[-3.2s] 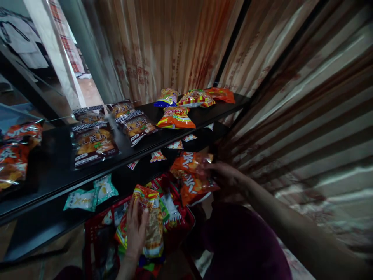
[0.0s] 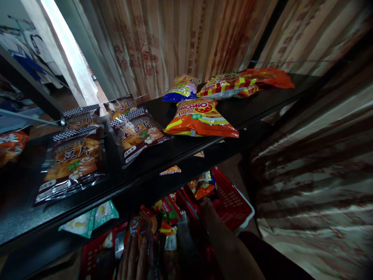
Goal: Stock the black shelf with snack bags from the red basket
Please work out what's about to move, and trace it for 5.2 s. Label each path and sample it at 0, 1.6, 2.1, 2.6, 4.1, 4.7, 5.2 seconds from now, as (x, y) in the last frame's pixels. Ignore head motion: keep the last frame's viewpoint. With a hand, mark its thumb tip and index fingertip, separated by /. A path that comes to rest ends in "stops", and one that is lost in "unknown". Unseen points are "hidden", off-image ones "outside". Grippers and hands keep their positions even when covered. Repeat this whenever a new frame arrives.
orange snack bag with black trim: hidden outside (184, 240) (192, 218) (156, 239) (156, 243) (151, 254)
orange snack bag with black trim: hidden (146, 255) (172, 212) stops
orange snack bag with black trim: hidden outside (118, 270) (139, 244) (118, 252) (109, 253) (109, 253)
yellow and clear snack bag with blue edge: hidden outside outside (179, 279) outside hidden hidden

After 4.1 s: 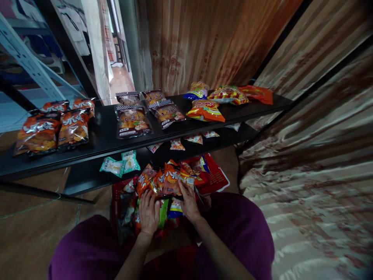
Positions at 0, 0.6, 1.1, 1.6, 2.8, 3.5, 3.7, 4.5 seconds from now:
orange snack bag with black trim: (168, 181) (168, 182) (167, 182) hidden (158, 179) (160, 180) (159, 180) (157, 177)
yellow and clear snack bag with blue edge: (180, 201) (170, 203) stops
left hand: (156, 202)/(156, 194) (145, 207)/(142, 197) (143, 205)/(139, 196) unknown
right hand: (184, 200)/(179, 180) (186, 199)/(179, 181) (185, 200)/(178, 182) (174, 190)/(168, 173) (159, 154)/(163, 159) (162, 152)/(165, 156) (161, 152)/(164, 156) (166, 152)/(167, 154)

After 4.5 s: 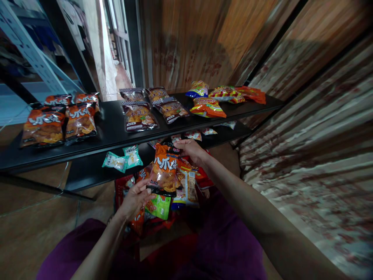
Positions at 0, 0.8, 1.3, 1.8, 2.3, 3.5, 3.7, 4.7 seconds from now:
orange snack bag with black trim: (165, 169) (160, 167) (162, 169) (164, 170) (158, 176) (150, 190) (150, 189) (155, 189)
left hand: (153, 190)/(151, 182) (158, 187)/(154, 193) (160, 191)/(160, 196) (165, 195)/(167, 200) (164, 193)/(166, 194) (136, 175)/(135, 172) (136, 175)/(134, 175) (139, 170)/(137, 174)
right hand: (172, 145)/(173, 148) (170, 144)/(172, 146) (172, 147)/(174, 148) (171, 145)/(175, 146) (174, 179)/(171, 172) (166, 201)/(163, 185) (167, 197)/(167, 191) (173, 197)/(174, 195)

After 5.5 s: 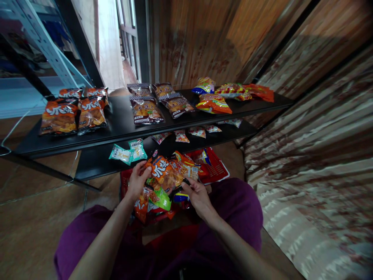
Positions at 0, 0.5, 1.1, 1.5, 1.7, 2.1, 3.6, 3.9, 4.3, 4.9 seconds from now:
orange snack bag with black trim: (165, 174) (157, 175) (160, 185) (160, 190) (162, 189) (163, 189) (159, 184) (160, 181) (159, 179) (163, 180)
left hand: (150, 168)/(147, 163) (138, 164)/(151, 163) (148, 169)/(154, 168) (154, 172)/(158, 171) (154, 175)/(156, 172) (151, 169)/(156, 168) (144, 163)/(146, 166) (143, 162)/(145, 167) (142, 161)/(143, 168) (142, 161)/(146, 166)
right hand: (180, 183)/(178, 178) (174, 196)/(163, 189) (177, 174)/(173, 169) (167, 167)/(166, 167) (167, 163)/(170, 167) (166, 159)/(169, 163) (179, 186)/(177, 188) (178, 187)/(176, 188) (176, 188)/(177, 187) (178, 188)/(185, 194)

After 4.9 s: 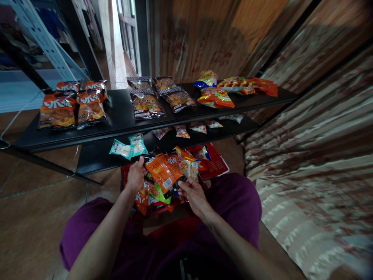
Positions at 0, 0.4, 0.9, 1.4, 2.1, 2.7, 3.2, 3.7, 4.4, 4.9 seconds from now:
orange snack bag with black trim: (164, 173) (165, 172) (164, 171) (164, 170) (171, 171) (163, 175) (162, 177) (158, 174) (133, 112) (113, 74)
left hand: (143, 156)/(147, 160) (146, 156)/(146, 164) (145, 158)/(146, 164) (145, 157)/(146, 165) (150, 160)/(146, 156) (144, 159)/(143, 163) (146, 157)/(147, 161) (155, 168)/(153, 161) (129, 104)/(128, 103) (117, 84)/(114, 76)
right hand: (178, 181)/(186, 187) (182, 181)/(187, 171) (180, 190)/(175, 174) (182, 189)/(172, 176) (183, 183)/(184, 191) (173, 190)/(180, 197) (171, 193)/(178, 199) (173, 188)/(173, 190) (141, 121)/(143, 109) (121, 82)/(121, 76)

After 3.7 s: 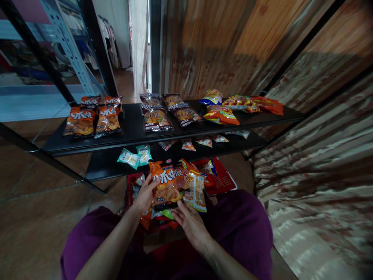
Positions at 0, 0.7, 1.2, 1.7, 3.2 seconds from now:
orange snack bag with black trim: (164, 185) (146, 126) (130, 92) (132, 98) (132, 99)
left hand: (161, 179)/(159, 172) (144, 120)/(142, 118) (132, 100)/(130, 94) (135, 105)/(128, 100) (133, 106)/(135, 108)
right hand: (179, 201)/(178, 203) (153, 135)/(155, 124) (136, 98)/(136, 93) (137, 107)/(136, 100) (137, 108)/(135, 107)

